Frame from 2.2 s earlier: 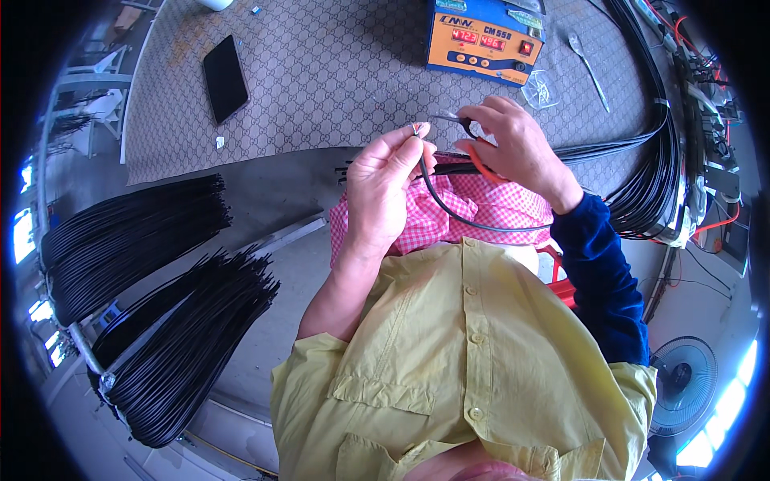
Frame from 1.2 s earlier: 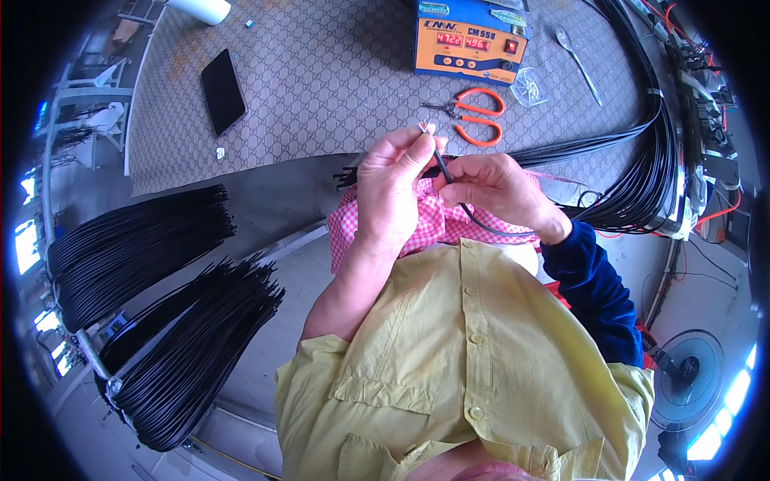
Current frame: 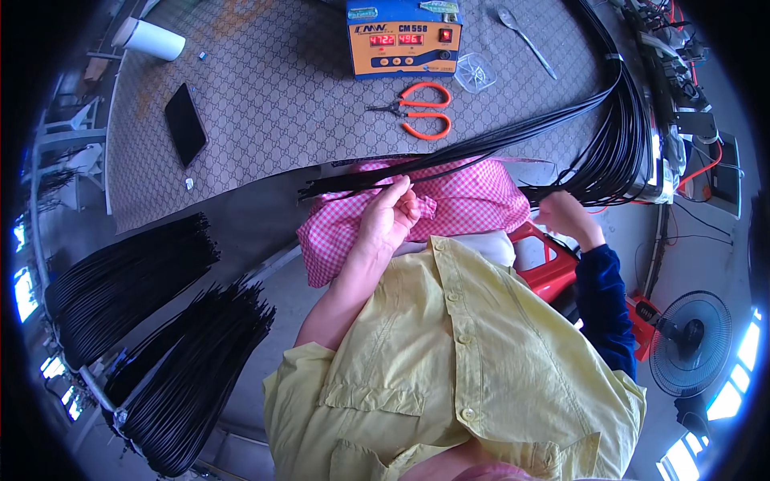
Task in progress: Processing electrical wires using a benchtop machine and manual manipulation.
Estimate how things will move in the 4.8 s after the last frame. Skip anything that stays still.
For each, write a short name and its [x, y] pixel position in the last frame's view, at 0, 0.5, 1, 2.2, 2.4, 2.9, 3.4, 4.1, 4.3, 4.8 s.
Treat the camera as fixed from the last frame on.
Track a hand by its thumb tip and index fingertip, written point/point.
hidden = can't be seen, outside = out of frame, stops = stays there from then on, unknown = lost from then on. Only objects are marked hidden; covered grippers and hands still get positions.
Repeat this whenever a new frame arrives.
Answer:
black cable with stripped end: [451, 171] [417, 214] [390, 230] [409, 208] [402, 206] [400, 196] [395, 189] stops
left hand: [403, 181]/[404, 188] [350, 204]/[362, 200] [350, 216]/[358, 216] [369, 190]/[377, 180] [369, 190]/[376, 180] [365, 181]/[385, 171] [358, 183]/[364, 176] [348, 168]/[367, 169] [346, 165]/[362, 173] [347, 167]/[361, 174]
right hand: [544, 228]/[545, 225] [467, 216]/[464, 209] [401, 247]/[403, 233] [425, 207]/[423, 223] [414, 206]/[406, 217] [415, 197]/[411, 201] [408, 197]/[410, 197] [403, 189]/[403, 192] unknown

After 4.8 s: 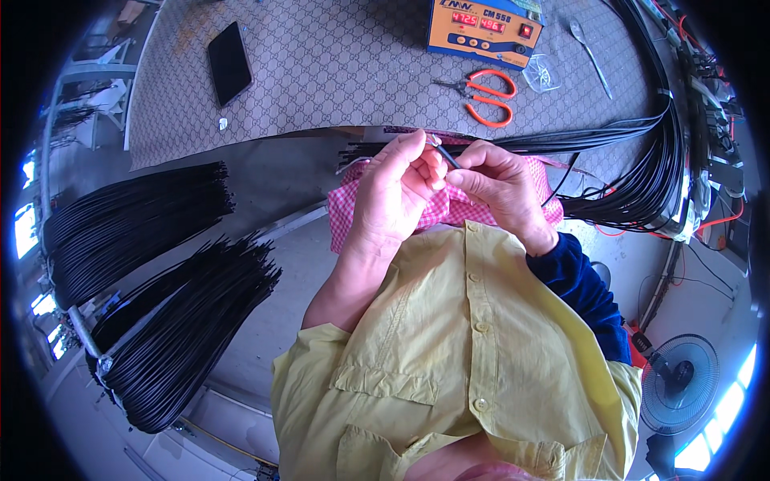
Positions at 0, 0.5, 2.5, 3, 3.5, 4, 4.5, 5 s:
black cable with stripped end: [454, 162] [459, 160] [457, 164] [460, 158] [475, 144] [575, 166] stops
left hand: [412, 133]/[425, 144] [412, 131]/[435, 142] [417, 133]/[433, 146] [414, 132]/[437, 140] [414, 131]/[438, 133] [425, 145]/[438, 146] [427, 150]/[437, 149] [426, 152]/[438, 151]
right hand: [456, 174]/[456, 165] [472, 164]/[462, 166] [476, 164]/[466, 171] [479, 157]/[468, 167] [494, 145]/[485, 149] [579, 92]/[580, 89] [573, 84]/[575, 81] [581, 71]/[575, 70]

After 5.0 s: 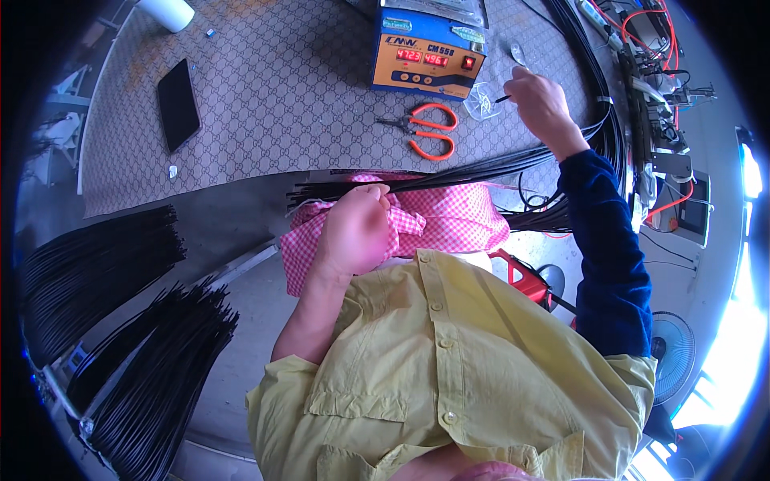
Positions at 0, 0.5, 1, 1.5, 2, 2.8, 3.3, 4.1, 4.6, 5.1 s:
black cable with stripped end: [521, 183] [523, 182] [567, 131] [550, 100] [542, 113] [541, 115] [540, 116] [564, 104] [563, 111] [562, 111]
left hand: [372, 191]/[384, 188] [371, 190]/[383, 190] [370, 183]/[382, 182] [363, 177]/[374, 177] stops
right hand: [521, 93]/[515, 93] [519, 89]/[516, 88] [514, 33]/[512, 31] outside outside unknown

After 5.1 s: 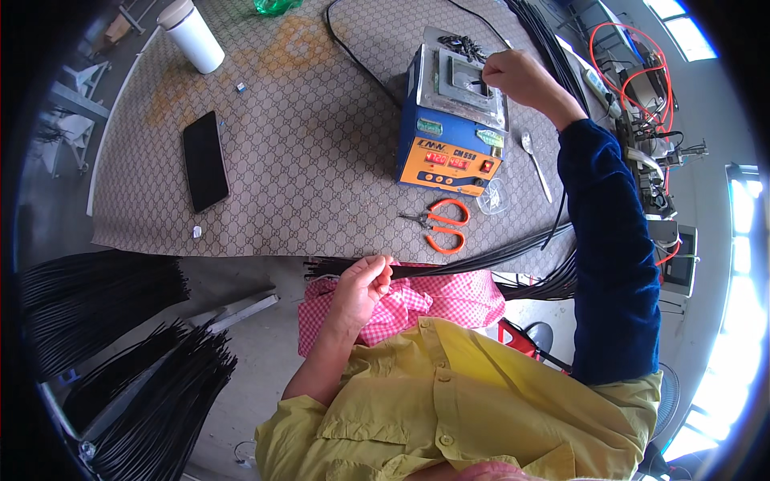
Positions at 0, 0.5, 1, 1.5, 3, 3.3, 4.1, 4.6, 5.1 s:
black cable with stripped end: [562, 207] [566, 205] [571, 178] [524, 238] [522, 264] [519, 268] [515, 278] [510, 284] [508, 283]
right hand: [487, 73]/[489, 73] [492, 73]/[493, 72] [499, 83]/[491, 85] [484, 159]/[468, 163] [490, 188]/[479, 183] [492, 188]/[481, 184] [484, 200]/[481, 193] [476, 201]/[477, 193] [487, 201]/[478, 197]

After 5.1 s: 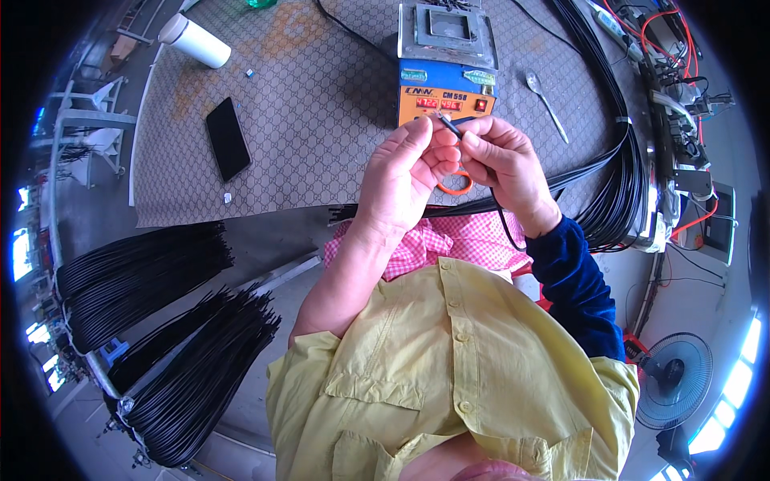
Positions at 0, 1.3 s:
black cable with stripped end: [500, 214] [551, 221]
left hand: [416, 120]/[440, 124] [431, 156]/[447, 155]
right hand: [471, 134]/[464, 132] [530, 179]/[521, 176]

